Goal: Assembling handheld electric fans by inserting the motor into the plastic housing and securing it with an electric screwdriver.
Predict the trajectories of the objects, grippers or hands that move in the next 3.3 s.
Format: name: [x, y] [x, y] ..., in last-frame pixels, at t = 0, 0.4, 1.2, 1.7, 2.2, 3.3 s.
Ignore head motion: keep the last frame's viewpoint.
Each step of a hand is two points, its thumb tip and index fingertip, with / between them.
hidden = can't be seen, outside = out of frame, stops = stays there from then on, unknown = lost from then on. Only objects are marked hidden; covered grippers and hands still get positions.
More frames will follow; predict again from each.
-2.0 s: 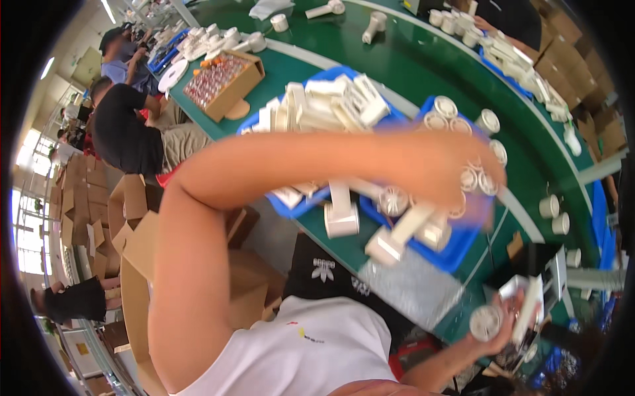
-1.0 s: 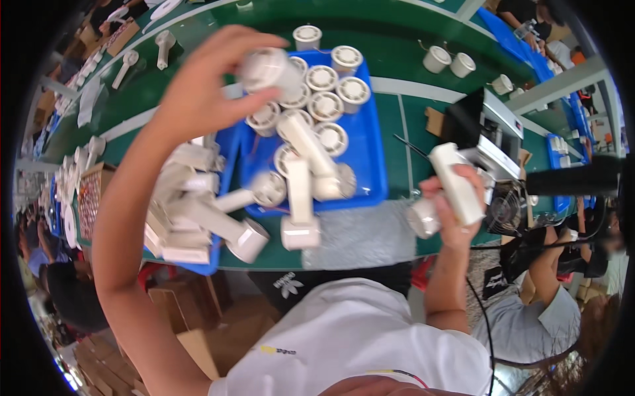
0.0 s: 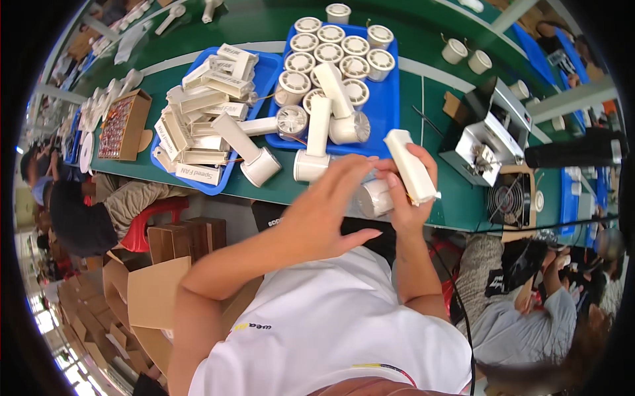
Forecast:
white plastic fan handle housing: [411, 166] [432, 169] [448, 204] [460, 208] [447, 199] [404, 179]
left hand: [375, 224]/[375, 169] [377, 190]/[376, 171] [370, 223]/[381, 181] [383, 206]/[379, 169] [386, 230]/[381, 191] [394, 203]/[377, 170]
right hand: [386, 175]/[409, 144] [439, 175]/[439, 149] [423, 203]/[439, 176] [451, 199]/[459, 185] [453, 214]/[466, 156] [380, 195]/[390, 169]

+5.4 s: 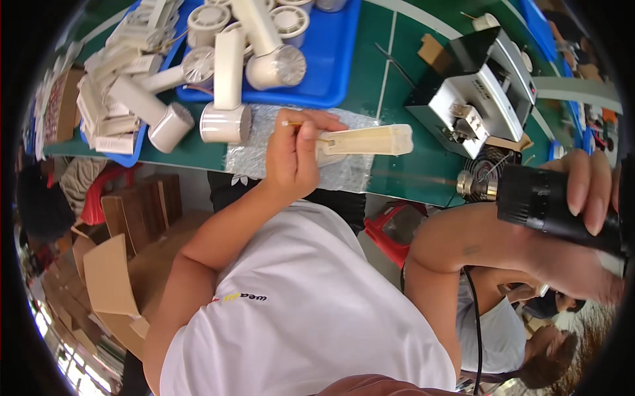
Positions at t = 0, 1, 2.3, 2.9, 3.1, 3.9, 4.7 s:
white plastic fan handle housing: [367, 141] [368, 129] [369, 148] [349, 127] [348, 132] [366, 139] [370, 147]
black electric screwdriver: [561, 205] [541, 175] [523, 182] [587, 205] [575, 133] [551, 201] [507, 195]
left hand: [307, 123]/[313, 126] [313, 119]/[316, 121] [313, 121]/[331, 130] [301, 115]/[317, 122] [301, 118]/[316, 126] [310, 120]/[325, 130] [314, 121]/[331, 125]

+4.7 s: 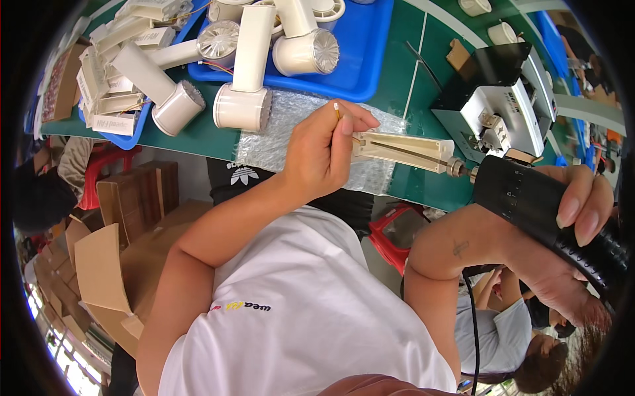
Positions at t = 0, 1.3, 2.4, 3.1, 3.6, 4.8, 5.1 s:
white cylindrical fan motor head: hidden outside [287, 136] [346, 164] [350, 161] [345, 157] [340, 147]
white plastic fan handle housing: hidden hidden [453, 105] [450, 199] [426, 160] [378, 154] [389, 167]
black electric screwdriver: [548, 220] [612, 180] stops
left hand: [348, 117]/[364, 123] outside [231, 108]/[284, 80] [351, 180]/[372, 151] [353, 178]/[375, 145] [367, 174]/[361, 116] [347, 176]/[358, 160]

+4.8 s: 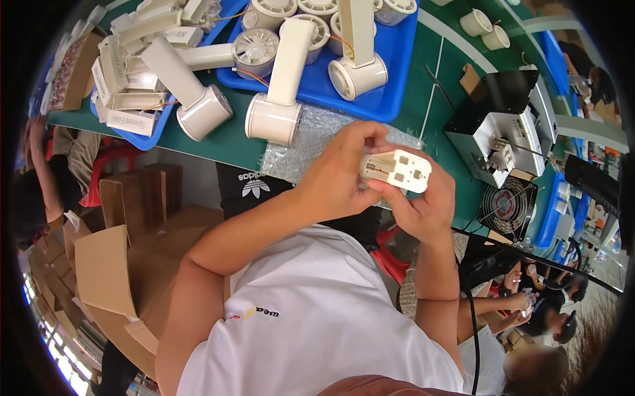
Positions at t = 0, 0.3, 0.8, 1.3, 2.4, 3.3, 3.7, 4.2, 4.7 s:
white cylindrical fan motor head: [365, 170] [361, 161] [375, 163] [375, 171] [381, 168] [375, 166] [375, 166] [378, 168] [380, 168]
white plastic fan handle housing: [397, 169] [406, 181] [412, 155] [407, 155] [423, 163] [406, 146] [409, 149] [419, 160] [418, 162]
black electric screwdriver: [595, 183] [595, 183] [595, 183] [606, 199] [559, 187] [604, 241] [578, 187] [553, 186] [559, 211]
left hand: [384, 188]/[382, 133] [366, 189]/[378, 174] [376, 143]/[366, 145] [368, 144]/[365, 141] [376, 145]/[373, 145] [361, 135]/[359, 137] [363, 136]/[360, 137] [370, 141]/[366, 142] [373, 143]/[371, 143]
right hand: [375, 179]/[383, 154] [381, 184]/[386, 156] [591, 167]/[616, 219] unknown

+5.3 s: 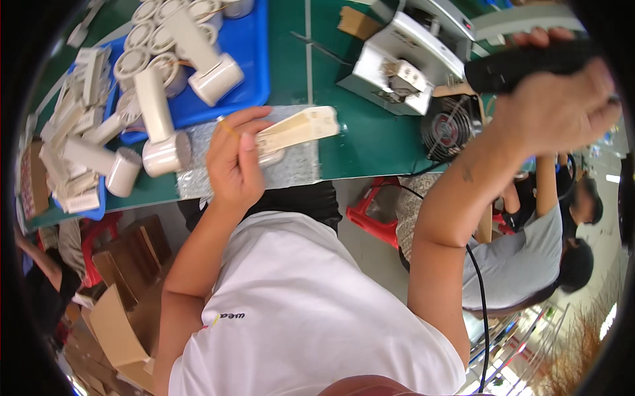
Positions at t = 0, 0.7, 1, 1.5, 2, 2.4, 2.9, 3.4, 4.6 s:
white cylindrical fan motor head: [268, 155] [268, 151] [272, 154] [267, 150] [276, 156] [277, 154] [270, 159] outside hidden
white plastic fan handle housing: [298, 129] [303, 129] [307, 138] [288, 120] [307, 128] [314, 136] [317, 147] hidden hidden
white handheld fan with handle: [160, 129] [160, 129] [160, 129] [160, 129] [160, 129] [160, 129] [160, 129] [160, 129] [233, 166]
black electric screwdriver: [531, 64] [463, 98] [486, 136] [556, 73] [516, 135] [462, 104] [506, 151] [566, 161] [533, 49]
left hand: [248, 131]/[265, 125] [252, 132]/[267, 128] [260, 141]/[273, 134] [245, 133]/[262, 118] [256, 134]/[271, 125] [258, 138]/[277, 129] [274, 156]/[279, 129] outside [248, 179]/[230, 152]

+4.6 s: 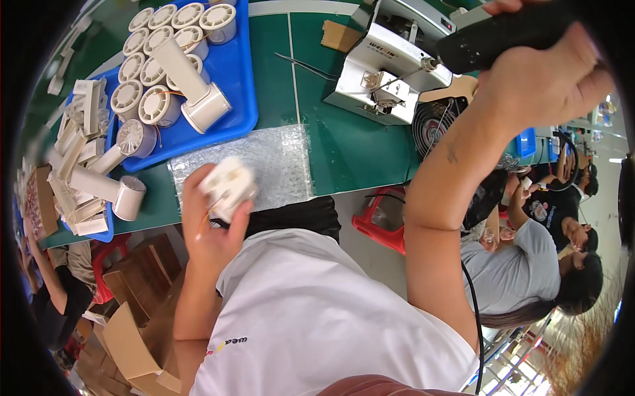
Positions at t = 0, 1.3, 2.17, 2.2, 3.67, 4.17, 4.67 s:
white handheld fan with handle: [227, 189] [291, 165] [265, 155] [265, 155] [282, 157] [267, 153] [278, 155]
black electric screwdriver: [501, 38] [446, 110] [504, 45] [507, 51] [512, 125] [570, 128] [506, 110]
left hand: [244, 200]/[224, 176] [260, 161]/[271, 149] [232, 158]/[248, 148] [232, 158]/[248, 147] [246, 159]/[259, 149] [231, 157]/[248, 145] [243, 157]/[259, 148]

